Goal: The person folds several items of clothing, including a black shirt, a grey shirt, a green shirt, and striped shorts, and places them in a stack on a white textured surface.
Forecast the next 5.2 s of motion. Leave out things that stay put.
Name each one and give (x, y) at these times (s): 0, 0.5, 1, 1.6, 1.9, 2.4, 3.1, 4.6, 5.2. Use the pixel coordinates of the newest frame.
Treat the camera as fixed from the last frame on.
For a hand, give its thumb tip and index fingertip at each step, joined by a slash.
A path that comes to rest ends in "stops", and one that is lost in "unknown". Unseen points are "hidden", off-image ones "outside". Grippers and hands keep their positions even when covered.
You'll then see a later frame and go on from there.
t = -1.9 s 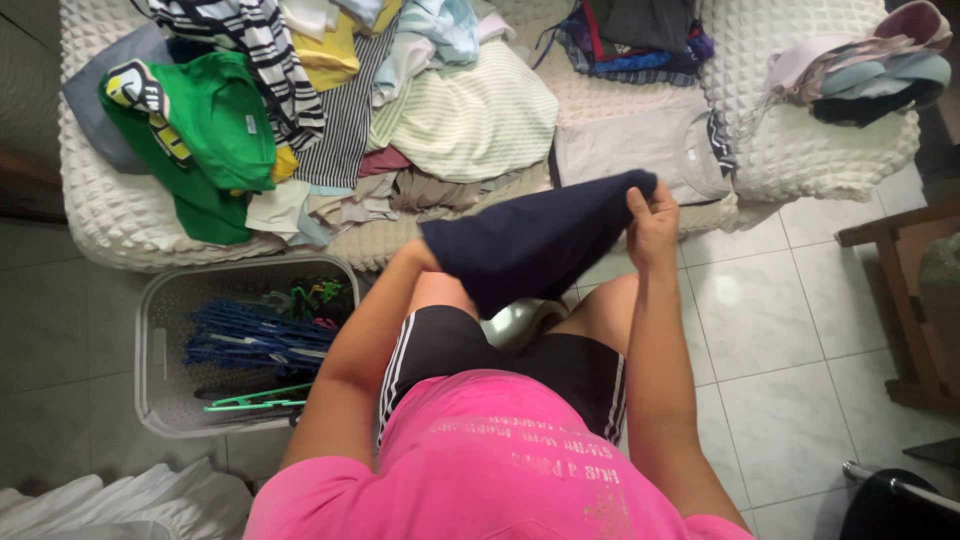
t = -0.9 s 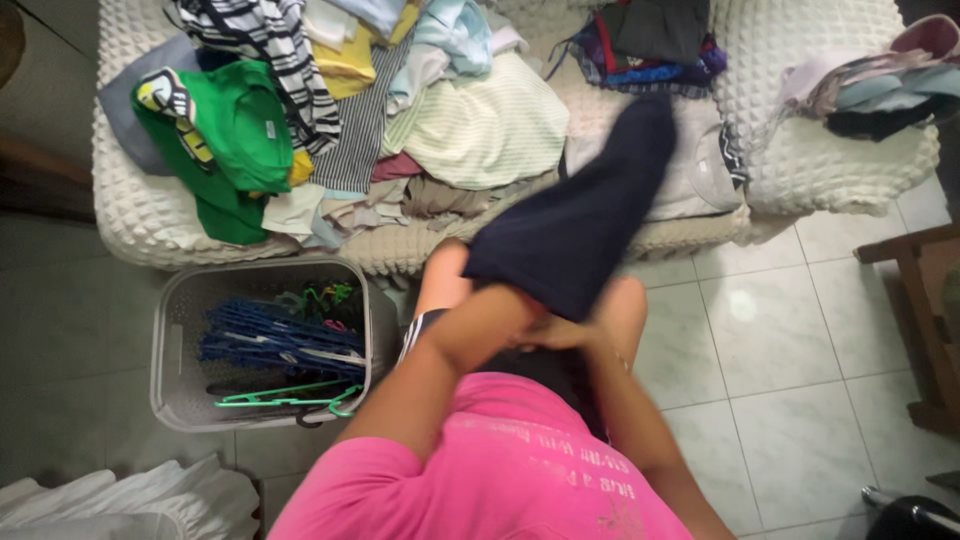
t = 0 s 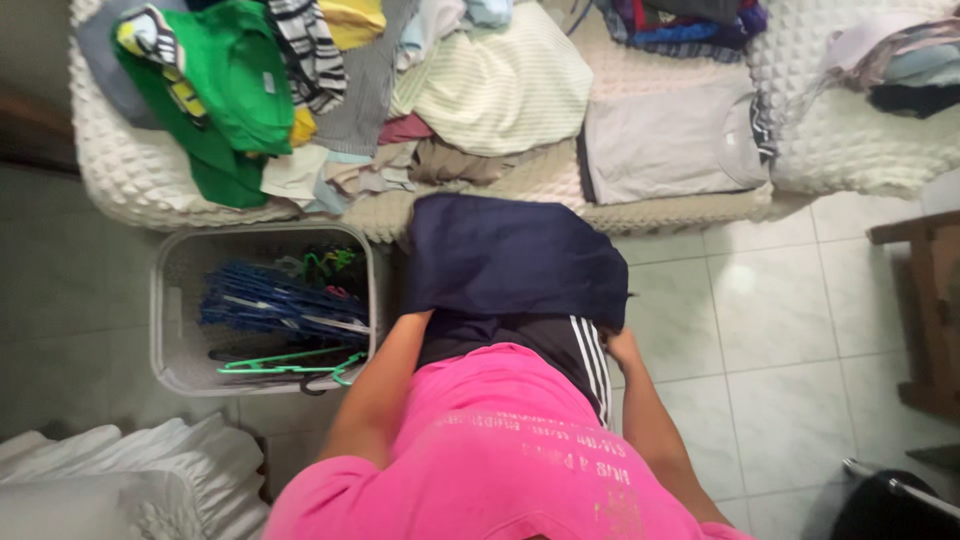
navy blue pants: (513, 262) (509, 278) (516, 273) (526, 274) (508, 271) (503, 240) (513, 268) (525, 277) (521, 282)
left hand: (450, 285)/(447, 263) (399, 270)/(393, 289) (416, 238)/(411, 230) (471, 221)/(460, 204) (459, 212)/(448, 197) (572, 323)/(578, 278) (434, 296)/(432, 279) (423, 258)/(411, 279) (400, 281)/(390, 245)
right hand: (602, 326)/(596, 321) (629, 270)/(605, 285) (614, 274)/(611, 279) (616, 261)/(629, 254) (540, 248)/(544, 229) (532, 166)/(519, 153) (542, 259)/(550, 238) (534, 279)/(560, 244) (514, 301)/(537, 256)

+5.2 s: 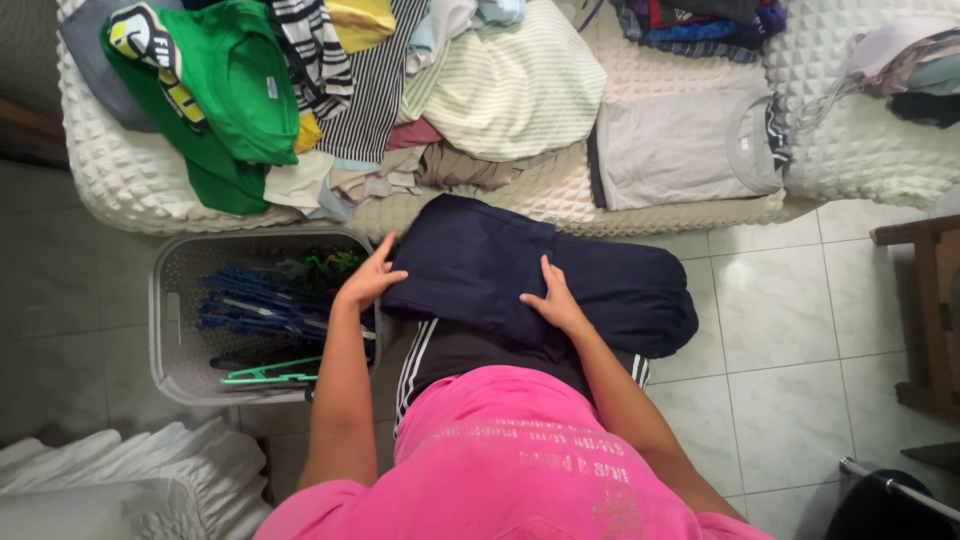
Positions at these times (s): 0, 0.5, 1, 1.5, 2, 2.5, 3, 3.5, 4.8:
navy blue pants: (528, 276) (558, 273) (511, 246) (469, 270) (510, 297) (503, 324) (505, 308) (512, 321) (527, 255)
left hand: (404, 273)/(394, 235) (462, 255)/(460, 202) (497, 230)/(496, 211) (459, 207)/(458, 191) (409, 240)/(428, 225) (454, 240)/(445, 233) (518, 197)/(512, 149) (512, 305)/(546, 291) (512, 306)/(485, 279)
right hand: (521, 295)/(545, 249) (482, 295)/(476, 239) (536, 232)/(491, 225) (536, 289)/(512, 249) (604, 339)/(585, 327) (582, 319)/(578, 314) (586, 317)/(582, 314) (586, 314)/(581, 314) (569, 252)/(571, 236)

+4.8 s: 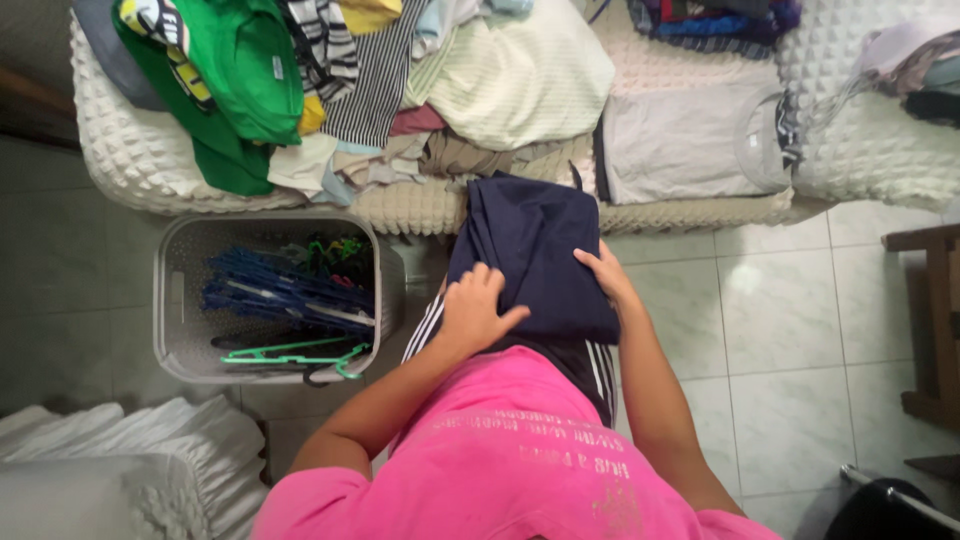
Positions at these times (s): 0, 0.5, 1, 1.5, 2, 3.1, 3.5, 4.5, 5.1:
navy blue pants: (535, 255) (531, 257) (531, 287) (525, 290) (527, 283) (536, 289) (539, 282) (593, 283) (616, 259)
left hand: (519, 307)/(493, 278) (459, 268)/(461, 262) (451, 317)/(453, 289) (460, 338)/(454, 326) (456, 315)/(458, 314) (530, 220)/(497, 206) (557, 212)/(565, 189) (655, 242)/(660, 208) (566, 195)/(577, 150)
right hand: (578, 254)/(581, 237) (597, 304)/(602, 274) (605, 355)/(604, 326) (491, 204)/(499, 191) (511, 180)/(520, 173) (581, 242)/(599, 226) (631, 224)/(616, 202) (598, 240)/(576, 225) (674, 232)/(659, 188)

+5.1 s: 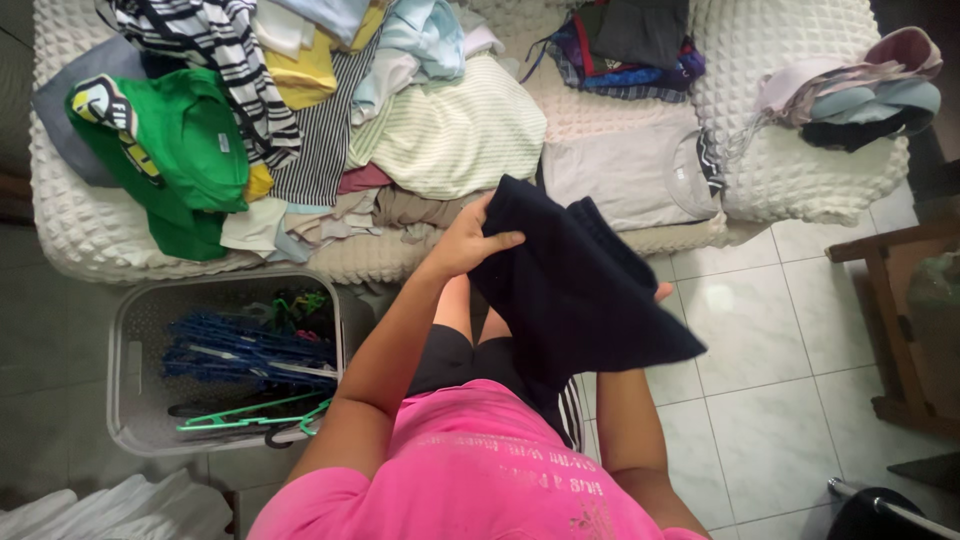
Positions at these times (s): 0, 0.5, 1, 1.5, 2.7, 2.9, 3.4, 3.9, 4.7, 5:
navy blue pants: (578, 293) (566, 293) (558, 225) (563, 211) (653, 128) (711, 7) (685, 26) stops
left hand: (524, 238)/(529, 198) (540, 243)/(538, 217) (517, 174)/(510, 155) (454, 274)/(527, 282) (595, 99)/(618, 104) (629, 11)/(649, 12) (631, 29)/(601, 31) (646, 29)/(615, 37) (655, 29)/(619, 41) (654, 18)/(627, 26)
right hand: (626, 263)/(609, 224) (622, 274)/(624, 220) (610, 255)/(611, 214) (638, 208)/(608, 185) (754, 127)/(739, 110) (815, 20)/outside (745, 63)/(723, 65) (712, 64)/(717, 67) (721, 49)/(721, 57) (712, 61)/(711, 65)

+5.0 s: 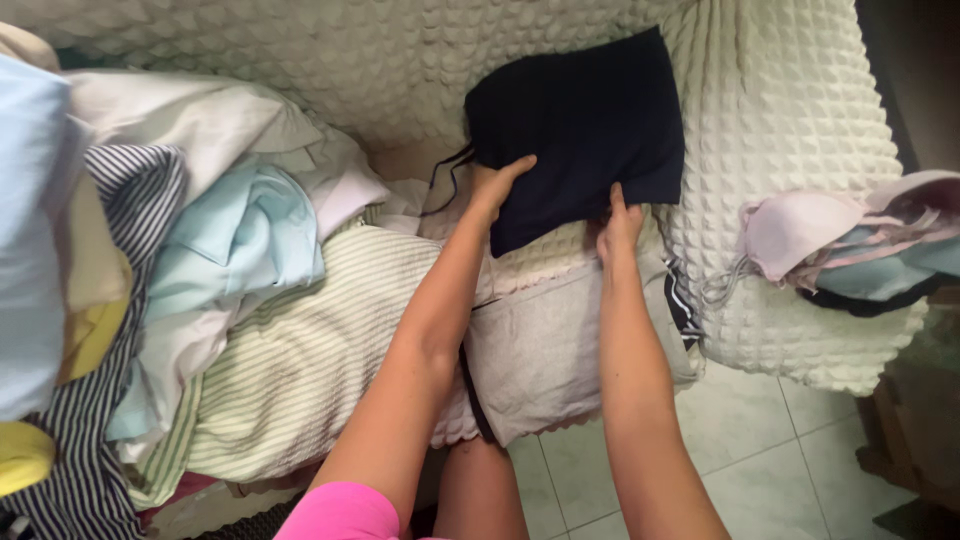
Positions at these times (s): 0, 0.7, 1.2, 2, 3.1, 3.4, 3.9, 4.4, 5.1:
navy blue pants: (578, 135) (508, 177) (482, 213) stops
green printed T-shirt: outside outside outside outside outside outside outside outside (349, 513)
left hand: (534, 158)/(505, 148) (477, 211)/(440, 162) (500, 204)/(489, 161) (436, 424)/(446, 411) outside outside outside outside outside
right hand: (615, 187)/(616, 185) (563, 189)/(606, 160) (521, 175)/(550, 136) (449, 406)/(455, 369) outside/(271, 535) outside outside outside outside

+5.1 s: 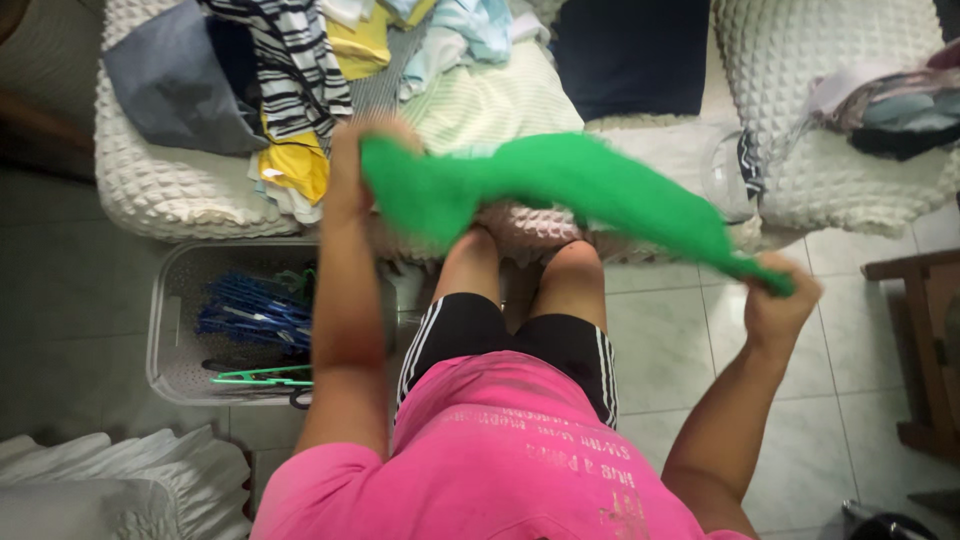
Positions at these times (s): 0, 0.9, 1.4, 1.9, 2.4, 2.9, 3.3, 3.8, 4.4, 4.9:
green printed T-shirt: (562, 183) (540, 275) (557, 208) (535, 285) (541, 294) (542, 296) (548, 296) (535, 299) (546, 317) (543, 327)
left hand: (382, 145)/(405, 148) (450, 272)/(450, 272) (393, 185)/(387, 153) (421, 320)/(420, 289) (418, 330)/(420, 300) (450, 269)/(443, 254) (441, 280)/(448, 274) (450, 225)/(444, 228) (428, 276)/(418, 273) (424, 302)/(410, 305)
right hand: (741, 269)/(749, 269) (657, 327)/(650, 318) (733, 256)/(739, 238) (664, 333)/(655, 329) (669, 360)/(661, 355) (564, 278)/(565, 266) (509, 290)/(512, 279) (632, 262)/(658, 246) (689, 300)/(706, 292) (674, 337)/(673, 322)

